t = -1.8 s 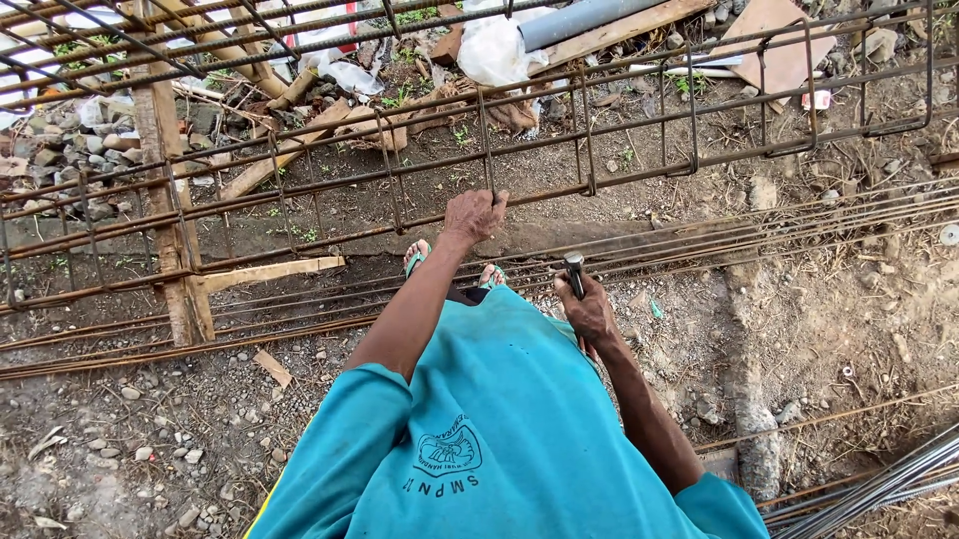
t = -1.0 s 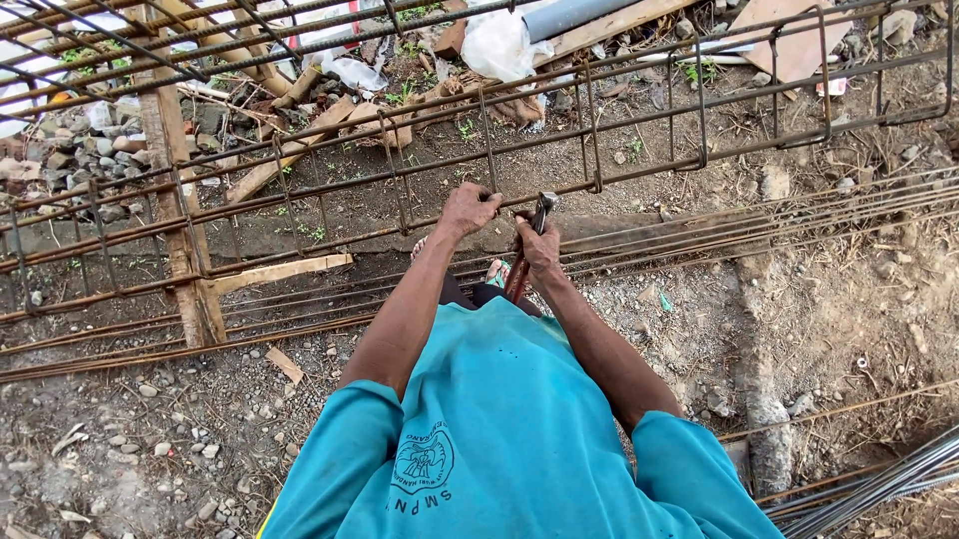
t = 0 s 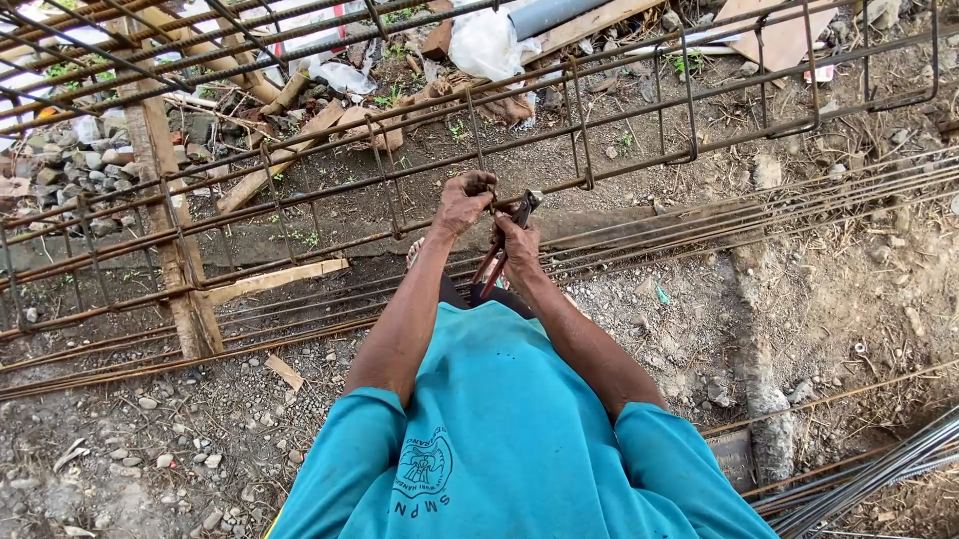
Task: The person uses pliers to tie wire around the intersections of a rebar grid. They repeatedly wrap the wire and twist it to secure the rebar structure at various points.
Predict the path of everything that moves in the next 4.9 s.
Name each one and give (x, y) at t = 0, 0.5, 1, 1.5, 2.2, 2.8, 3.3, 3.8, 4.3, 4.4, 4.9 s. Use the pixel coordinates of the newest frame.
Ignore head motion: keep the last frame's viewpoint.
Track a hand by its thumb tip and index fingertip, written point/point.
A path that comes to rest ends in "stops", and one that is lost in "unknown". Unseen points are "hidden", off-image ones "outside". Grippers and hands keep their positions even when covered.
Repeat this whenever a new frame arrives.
thin tie wire: (489, 196) (484, 203) (480, 206) (476, 202) (478, 230) (478, 223) (488, 212) (484, 206) (478, 195) (477, 197) (486, 218)
left hand: (491, 194)/(497, 179) (493, 197)/(493, 201) (489, 201)/(491, 207) (489, 195)/(492, 201) (487, 234)/(488, 229) (473, 223)/(480, 208) (485, 221)/(481, 209) (491, 201)/(479, 179) (486, 190)/(486, 189) (485, 192)/(484, 189) (493, 215)/(490, 213)

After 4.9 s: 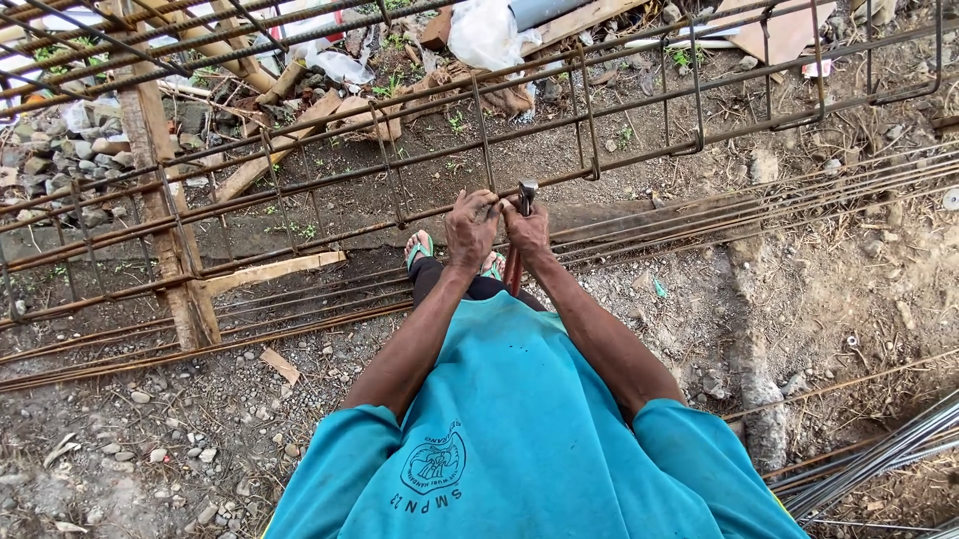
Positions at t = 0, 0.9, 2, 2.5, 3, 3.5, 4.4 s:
red-handled pliers: (521, 226) (543, 219) (545, 231) (518, 246) (542, 257) (526, 259) (526, 247)
left hand: (499, 203)/(496, 201) (495, 195)/(497, 198) (497, 197)/(496, 202) (498, 195)/(499, 201) (490, 216)/(492, 213) (494, 224)/(499, 221) (527, 222)/(524, 224)
right hand: (504, 202)/(509, 205) (507, 206)/(516, 204) (533, 200)/(548, 203) (498, 240)/(496, 225) (535, 268)/(522, 239) (524, 264)/(506, 236) (519, 263)/(528, 245)

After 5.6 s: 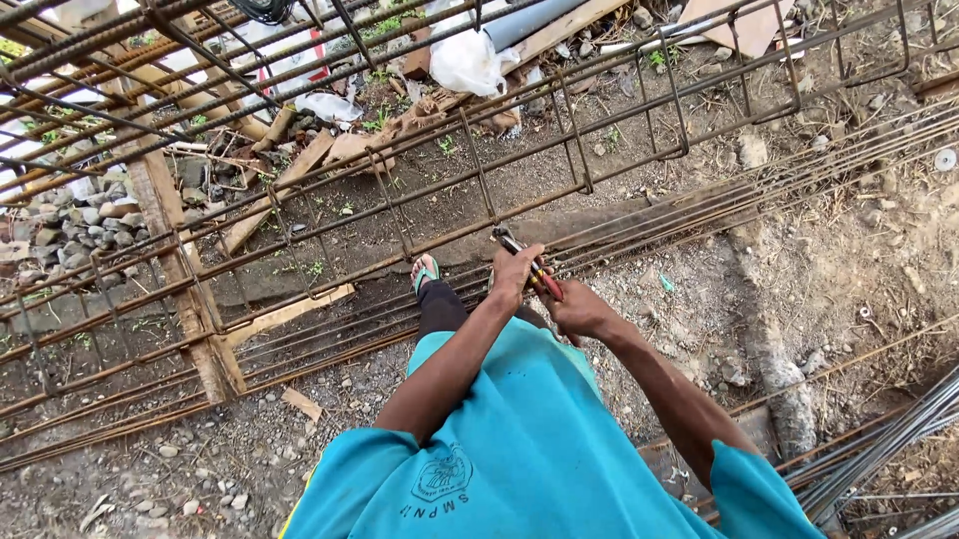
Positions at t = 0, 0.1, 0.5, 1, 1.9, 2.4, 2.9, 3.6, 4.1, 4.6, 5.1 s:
red-handled pliers: (532, 268) (534, 268) (528, 267) (527, 285) (525, 283) (526, 281) (577, 260) (651, 244) (567, 204) (515, 235) (539, 209)
thin tie wire: hidden hidden hidden hidden hidden hidden hidden (504, 232) (459, 207) (448, 204) (468, 154)
left hand: (536, 245)/(528, 253) (549, 251)/(542, 257) (533, 259)/(528, 258) (530, 228)/(535, 252) (536, 236)/(542, 259) (526, 237)/(538, 262) (563, 220)/(593, 220) (509, 226)/(514, 214) (464, 201)/(464, 195) (446, 182)/(465, 191) (479, 151)/(471, 156)
right hand: (541, 300)/(541, 309) (541, 300)/(546, 306) (532, 297)/(536, 300) (521, 313)/(541, 319) (535, 314)/(535, 331) (517, 308)/(525, 326) (566, 313)/(570, 289) (619, 268)/(629, 239) (532, 195)/(537, 205) (495, 239)/(500, 244) (523, 217)/(527, 219)

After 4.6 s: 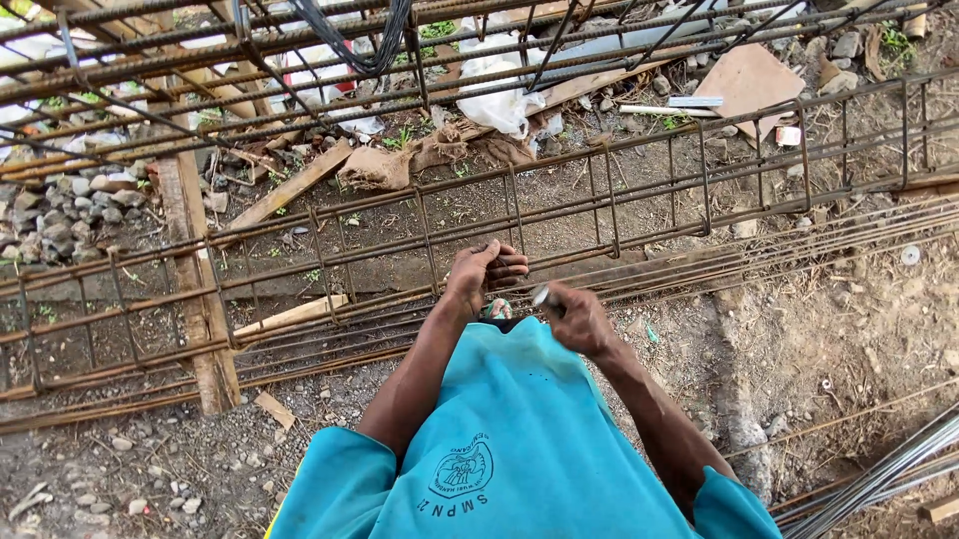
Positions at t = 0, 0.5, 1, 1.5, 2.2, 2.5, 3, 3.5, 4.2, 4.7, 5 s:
red-handled pliers: (556, 305) (574, 278) (543, 245) (553, 262) (552, 254) (552, 250) (533, 217) (526, 211) stops
thin tie wire: (491, 262) (509, 210) (510, 192) (511, 202) (515, 239) (519, 231) (513, 226) hidden hidden hidden hidden
left hand: (493, 241)/(510, 252) (521, 212)/(509, 212) (535, 196)/(520, 188) (521, 202)/(516, 201) (529, 235)/(530, 235) (527, 247)/(531, 242) (509, 247)/(523, 240) (516, 242)/(514, 221) (518, 237)/(509, 227) (516, 233)/(517, 208) (501, 214)/(513, 206)
right hand: (537, 305)/(541, 311) (558, 283)/(560, 284) (531, 247)/(528, 247) (530, 243)/(523, 244) (528, 231)/(522, 236) (529, 230)/(530, 231) (522, 227)/(524, 232) stops

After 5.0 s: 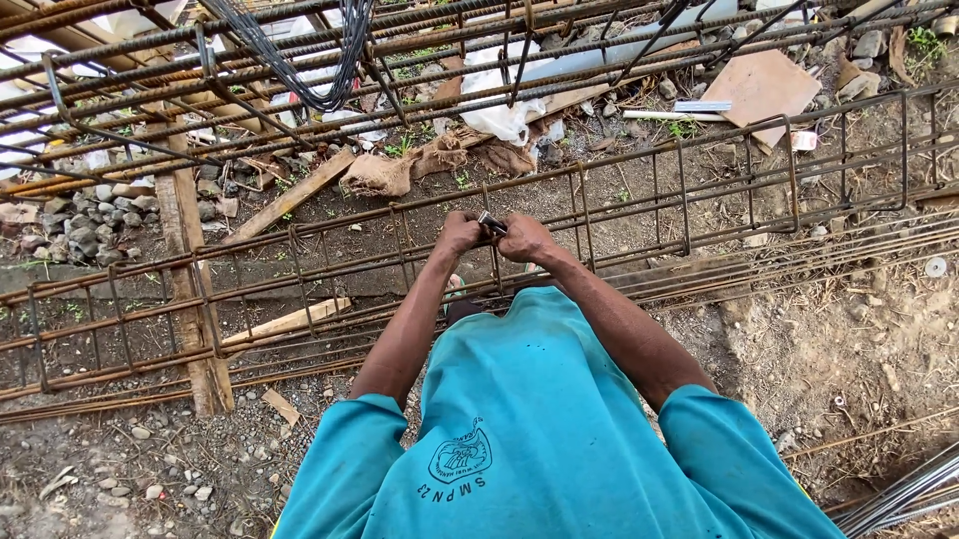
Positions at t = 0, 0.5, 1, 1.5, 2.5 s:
red-handled pliers: (503, 231) (541, 256) (532, 256) (519, 241) (564, 260)
left hand: (481, 232)/(493, 224) (489, 230)/(490, 228) (489, 241)/(475, 222) (493, 256)/(487, 241) (494, 237)/(497, 242)
right hand: (502, 245)/(501, 244) (511, 240)/(511, 247) (508, 237)/(509, 239) (479, 243)/(490, 245) (536, 220)/(537, 234)

